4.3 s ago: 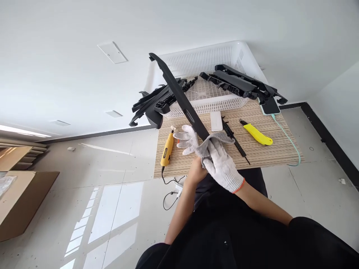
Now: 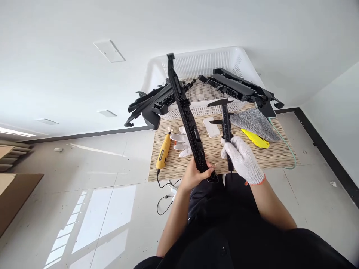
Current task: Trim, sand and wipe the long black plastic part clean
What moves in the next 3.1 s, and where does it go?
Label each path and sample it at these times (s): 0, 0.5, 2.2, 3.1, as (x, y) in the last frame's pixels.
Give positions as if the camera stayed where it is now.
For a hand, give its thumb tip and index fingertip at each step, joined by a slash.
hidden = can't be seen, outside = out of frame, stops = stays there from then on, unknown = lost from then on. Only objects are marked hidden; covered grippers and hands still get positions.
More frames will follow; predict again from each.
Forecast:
long black plastic part: (187, 117) (194, 114) (194, 120) (193, 115)
black caliper: (227, 127) (211, 118) (208, 121) (218, 150)
right hand: (225, 142)/(222, 145) (212, 129)/(208, 129) (207, 131)/(210, 116) (221, 169)/(225, 157)

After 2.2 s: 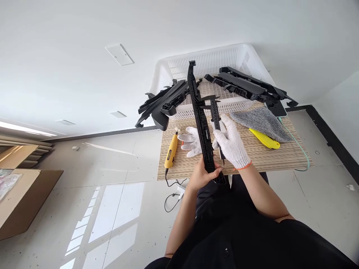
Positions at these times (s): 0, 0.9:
black caliper: (216, 121) (226, 150)
right hand: (215, 131)/(218, 116) (229, 170)/(233, 158)

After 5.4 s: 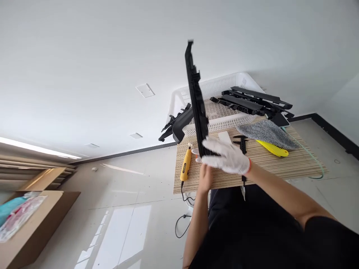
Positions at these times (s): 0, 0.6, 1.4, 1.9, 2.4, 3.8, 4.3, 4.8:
long black plastic part: (198, 108) (211, 133) (210, 142) (212, 150) (214, 147) stops
black caliper: (243, 152) (243, 152) (247, 159) (247, 156) (247, 157) (223, 115) (220, 112) (221, 111)
left hand: (209, 164)/(218, 159) (227, 160)/(224, 155) (225, 164)/(221, 163) (224, 166)/(222, 164) (225, 167)/(223, 166) (225, 172)/(225, 170) stops
right hand: (206, 161)/(197, 159) (246, 151)/(256, 138) (249, 157)/(252, 149) (250, 158)/(254, 155) (255, 160)/(258, 154) (236, 110)/(240, 99) (236, 107)/(238, 99) (236, 106)/(241, 98)

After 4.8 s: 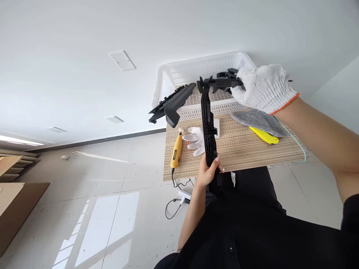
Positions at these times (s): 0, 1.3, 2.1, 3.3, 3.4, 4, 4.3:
black caliper: (225, 84) (226, 86) (227, 87) (225, 115) stops
right hand: (237, 86)/(241, 79) (236, 90)/(236, 78) (233, 90)/(240, 85) (233, 115)/(228, 100) (232, 115)/(230, 102) (232, 117)/(233, 110) unknown

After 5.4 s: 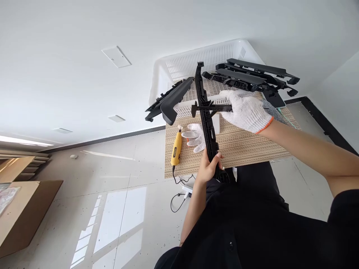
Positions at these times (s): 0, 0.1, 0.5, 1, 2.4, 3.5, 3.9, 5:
black caliper: (220, 108) (224, 110) (220, 113) (223, 114) (223, 113) (225, 129) (228, 127) (228, 134)
right hand: (222, 110)/(224, 93) (227, 111)/(228, 95) (224, 113)/(224, 101) (228, 114)/(226, 101) (225, 116)/(227, 96) (230, 127)/(228, 114) (228, 129)/(231, 110) (235, 136)/(229, 119)

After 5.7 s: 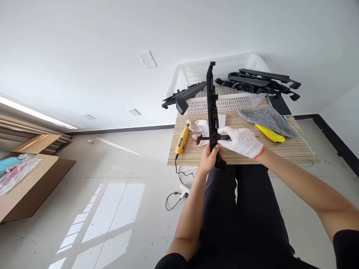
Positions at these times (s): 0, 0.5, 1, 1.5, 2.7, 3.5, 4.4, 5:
long black plastic part: (213, 115) (219, 106) (217, 107) (218, 106) (218, 107) (219, 106) (217, 108) (215, 105)
black caliper: (222, 137) (226, 128) (231, 136) (233, 135) (233, 135) (234, 135) (240, 124) (244, 132)
left hand: (219, 143)/(221, 151) (229, 152)/(223, 141) (231, 160)/(224, 144) (232, 162)/(227, 149) (232, 164)/(226, 150) (232, 164)/(226, 150) (231, 160)/(224, 145) (223, 145)/(220, 140)
right hand: (219, 140)/(220, 131) (228, 129)/(229, 119) (235, 135)/(234, 126) (237, 135)/(238, 132) (236, 137)/(237, 120) (240, 134)/(238, 127) (243, 134)/(248, 123) (267, 132)/(266, 131)

